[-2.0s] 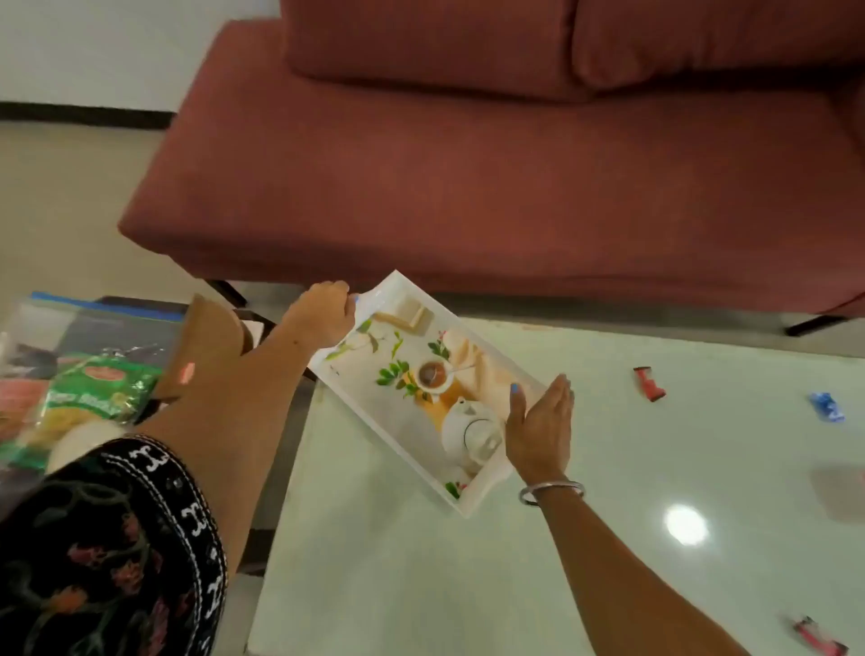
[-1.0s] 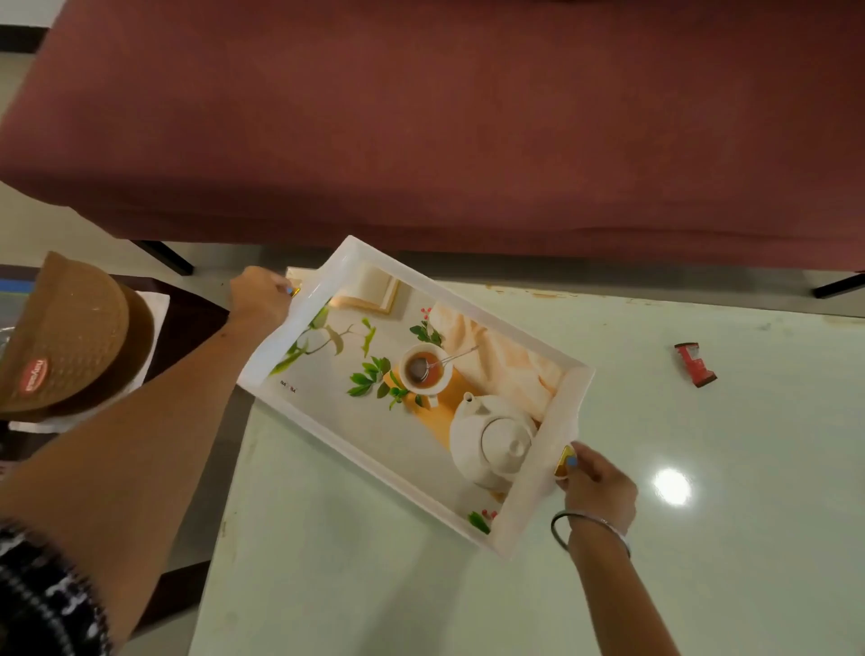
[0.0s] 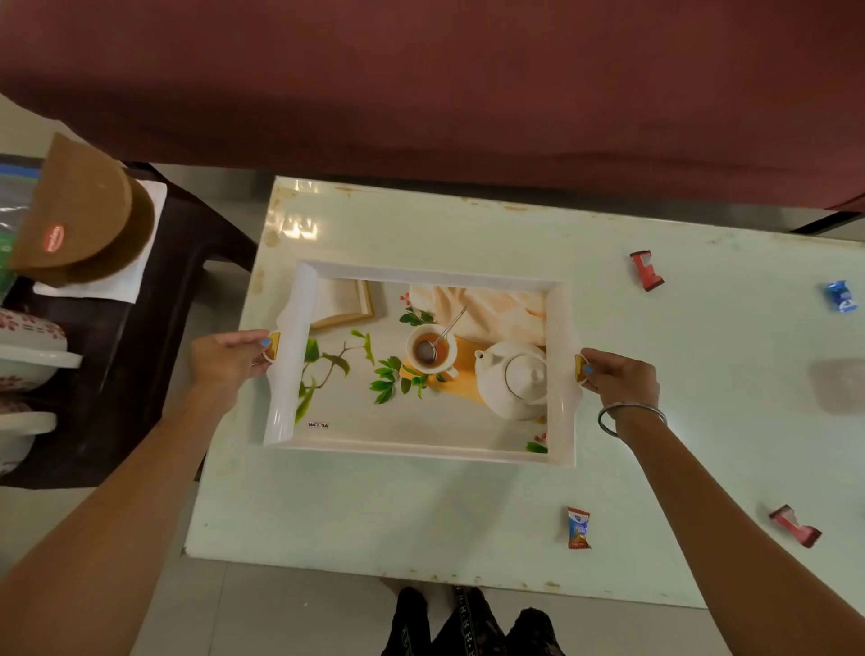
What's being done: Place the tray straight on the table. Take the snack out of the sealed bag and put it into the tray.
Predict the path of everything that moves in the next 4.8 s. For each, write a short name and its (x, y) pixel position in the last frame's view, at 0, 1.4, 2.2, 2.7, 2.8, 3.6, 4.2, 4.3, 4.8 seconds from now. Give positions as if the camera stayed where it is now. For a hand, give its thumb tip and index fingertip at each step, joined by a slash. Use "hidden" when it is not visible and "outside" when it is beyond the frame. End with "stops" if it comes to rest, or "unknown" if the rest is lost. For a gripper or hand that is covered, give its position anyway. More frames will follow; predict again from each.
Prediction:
clear zip bag with blue seal: (16, 216) (16, 216) (16, 216) (14, 289) (50, 293) outside (63, 20) (172, 51) (422, 186)
green soya sticks packet: (5, 264) (5, 264) (5, 264) (0, 302) (46, 311) outside outside (79, 106) (394, 282)
left hand: (270, 340)/(266, 334) outside outside outside outside outside unknown
right hand: (583, 374)/(584, 355) (310, 195)/(336, 148) outside outside outside/(10, 166) outside unknown

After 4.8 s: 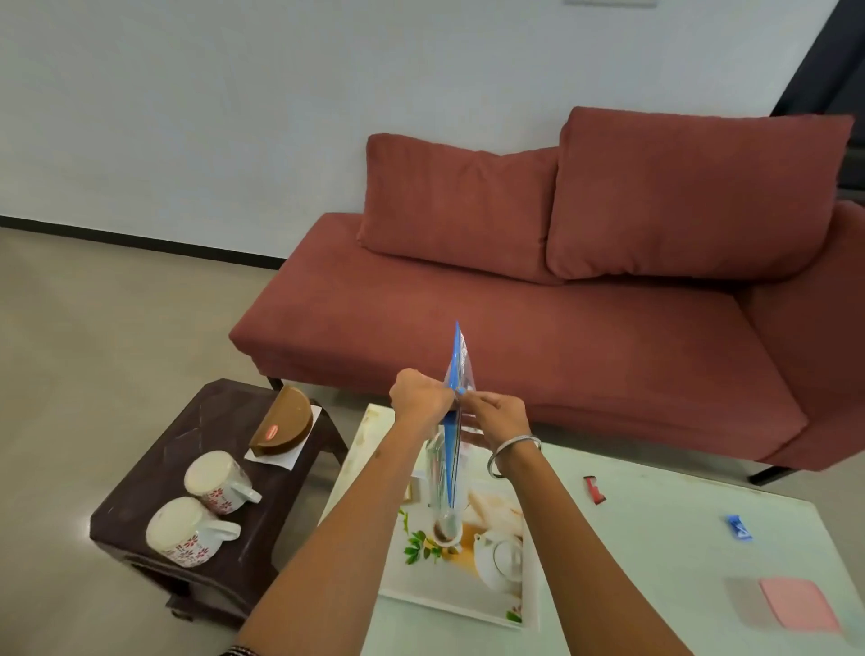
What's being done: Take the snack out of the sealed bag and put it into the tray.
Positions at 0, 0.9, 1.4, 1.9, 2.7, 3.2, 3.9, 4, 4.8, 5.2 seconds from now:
clear zip bag with blue seal: (453, 433) (415, 446) (428, 434) (432, 431) (427, 446) (445, 438) (443, 506) (448, 504) (453, 465) (450, 482)
orange and black snack packet: hidden hidden hidden hidden hidden (442, 423) (437, 490) (437, 488) (560, 393) (563, 500)
green soya sticks packet: (439, 473) (403, 495) (420, 476) (420, 487) (420, 492) (425, 464) (390, 543) (397, 538) (431, 494) (428, 501)
left hand: (457, 401)/(447, 396) (424, 414)/(430, 414) (428, 383)/(430, 407) (423, 396)/(422, 403) (424, 397)/(419, 414) (364, 415)/(372, 413) (397, 455)/(419, 426) (398, 456)/(419, 428) (407, 436)/(426, 410) (392, 454)/(410, 428)
right hand: (456, 394)/(450, 400) (417, 412)/(418, 416) (441, 389)/(442, 414) (454, 396)/(453, 409) (443, 405)/(441, 430) (546, 423)/(548, 425) (431, 497)/(449, 502) (428, 504)/(452, 509) (609, 359)/(606, 342) (582, 490)/(573, 491)

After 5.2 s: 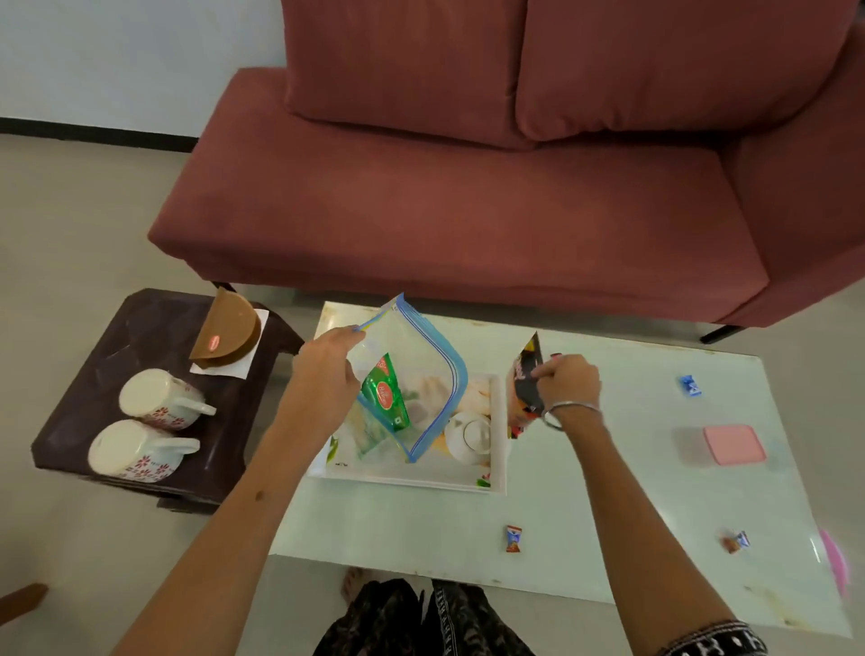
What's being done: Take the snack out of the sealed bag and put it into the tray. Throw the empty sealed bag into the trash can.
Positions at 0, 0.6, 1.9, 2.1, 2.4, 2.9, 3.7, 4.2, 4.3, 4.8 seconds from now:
clear zip bag with blue seal: (406, 381) (410, 422) (415, 420) (411, 395) (374, 378) (416, 387) (469, 397) (440, 401) (440, 408) (470, 418)
orange and black snack packet: (527, 385) (504, 455) stops
green soya sticks packet: (383, 403) (387, 434) (422, 371) (471, 324) (507, 334) (485, 392) (499, 412) stops
left hand: (336, 359)/(355, 328) (343, 407)/(357, 381) (371, 404)/(379, 367) (360, 391)/(367, 356) (321, 385)/(326, 357) (370, 387)/(369, 355) (381, 375)/(406, 368) (470, 403)/(410, 334) (460, 395)/(417, 338) (441, 416)/(454, 391)
right hand: (548, 373)/(538, 374) (544, 457)/(538, 455) (435, 347)/(430, 349) (503, 292)/(486, 288) (524, 324)/(503, 313) (508, 396)/(495, 382) (491, 340)/(477, 369) (428, 359)/(412, 343) (433, 364)/(422, 358) (522, 367)/(476, 382)

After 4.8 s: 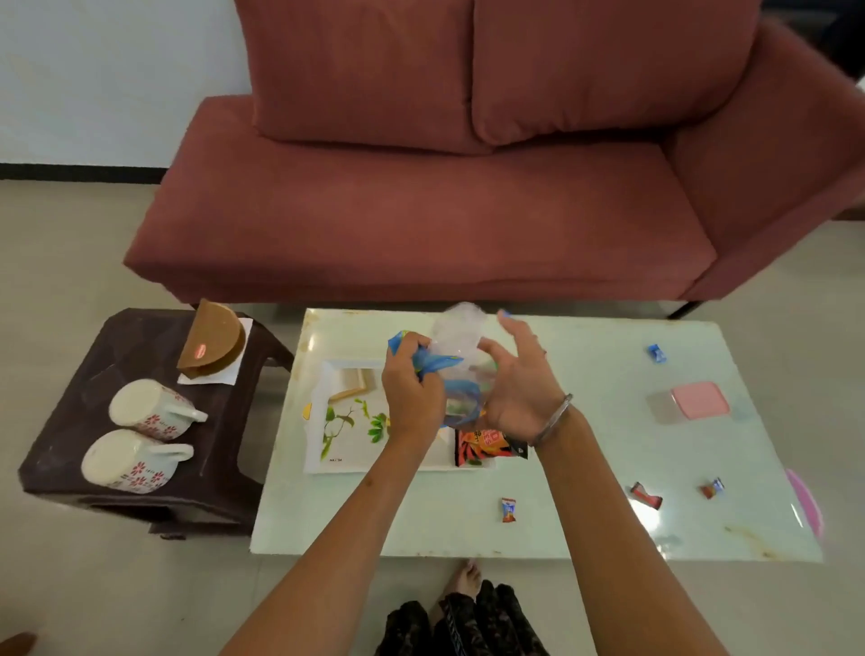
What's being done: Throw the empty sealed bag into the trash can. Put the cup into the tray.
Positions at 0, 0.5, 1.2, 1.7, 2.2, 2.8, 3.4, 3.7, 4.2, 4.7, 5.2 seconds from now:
clear zip bag with blue seal: (449, 363) (615, 430) outside outside outside (802, 488) outside hidden hidden hidden hidden
left hand: (425, 377)/(434, 350) (639, 431)/(551, 363) outside outside outside (835, 464)/(828, 445) (818, 359)/(776, 341) (726, 362)/(674, 346) (448, 492)/(395, 476) (265, 496)/(203, 494) (151, 469)/(101, 469)
right hand: (492, 319)/(453, 341) (598, 429)/(621, 445) outside outside outside (824, 489)/(834, 480) outside (801, 345)/(786, 328) (541, 415)/(530, 383) (311, 425)/(307, 400) (161, 425)/(152, 395)

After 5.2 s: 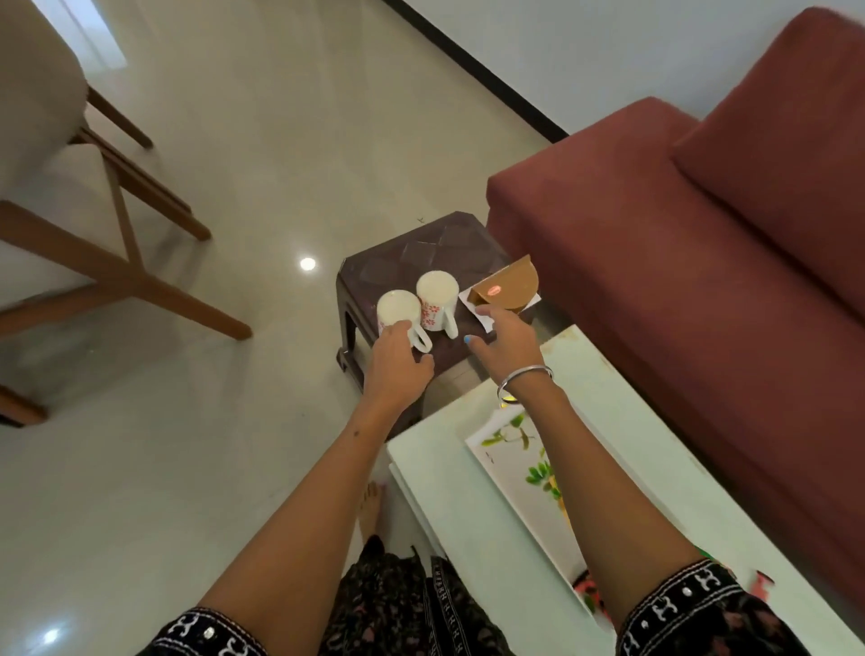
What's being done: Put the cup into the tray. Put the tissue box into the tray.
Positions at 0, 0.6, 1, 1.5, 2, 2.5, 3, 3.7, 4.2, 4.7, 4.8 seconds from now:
white floral mug: (438, 299) (434, 299) (435, 304) (496, 330) (592, 440) (594, 477) (589, 479) (602, 474) (605, 482) stops
white floral mug: (400, 317) (408, 326) (411, 330) (465, 363) (556, 461) (563, 502) (563, 516) (572, 512) stops
left hand: (430, 355)/(406, 323) (413, 337)/(405, 288) (414, 334)/(407, 295) (483, 389)/(469, 340) (583, 499)/(564, 437) (579, 530)/(573, 474) (579, 538)/(577, 484) (573, 515)/(572, 455) (548, 432)/(537, 377) (505, 310)/(498, 289) (499, 300)/(494, 281)
right hand: (465, 337)/(476, 310) (425, 310)/(424, 274) (426, 315)/(425, 278) (504, 353)/(496, 301) (607, 472)/(592, 411) (610, 503)/(597, 450) (603, 509)/(591, 456) (629, 481)/(616, 438) (590, 402)/(590, 373) (517, 311)/(525, 306) (506, 300)/(516, 301)

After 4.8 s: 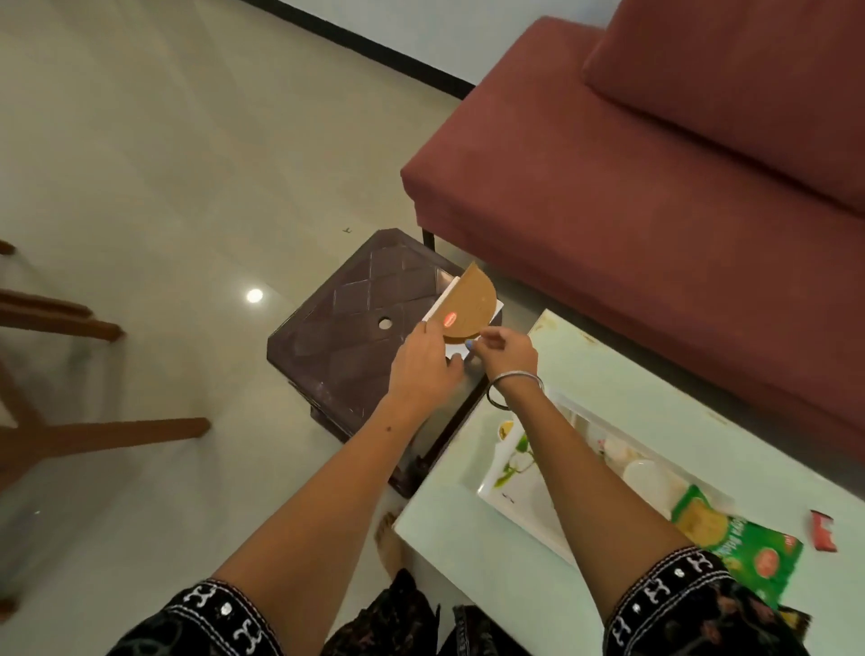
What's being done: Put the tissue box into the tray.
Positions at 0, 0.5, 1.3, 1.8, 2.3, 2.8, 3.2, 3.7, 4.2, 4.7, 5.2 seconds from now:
brown semicircular tissue holder: (464, 306) (467, 302) (517, 343) (550, 451) (549, 453) (549, 440) stops
white paper tissue: (457, 335) (457, 335) (457, 335) (457, 335) (457, 335) (457, 335) (457, 335) (461, 322) (479, 344) (560, 437) (551, 451)
left hand: (458, 353)/(445, 329) (453, 339)/(439, 301) (509, 350)/(503, 350) (537, 461)/(541, 453) (534, 469)/(538, 453) (519, 457)/(513, 433) (441, 349)/(427, 337) (444, 326)/(422, 311) (465, 352)/(461, 341) (545, 447)/(548, 444) (540, 462)/(548, 463)
right hand: (467, 344)/(478, 336) (469, 311)/(475, 323) (540, 335)/(560, 341) (557, 461)/(563, 450) (550, 475)/(565, 453) (564, 465)/(585, 455) (495, 362)/(505, 364) (460, 330)/(480, 343) (473, 353)/(490, 354) (552, 458)/(557, 457) (553, 481)/(553, 467)

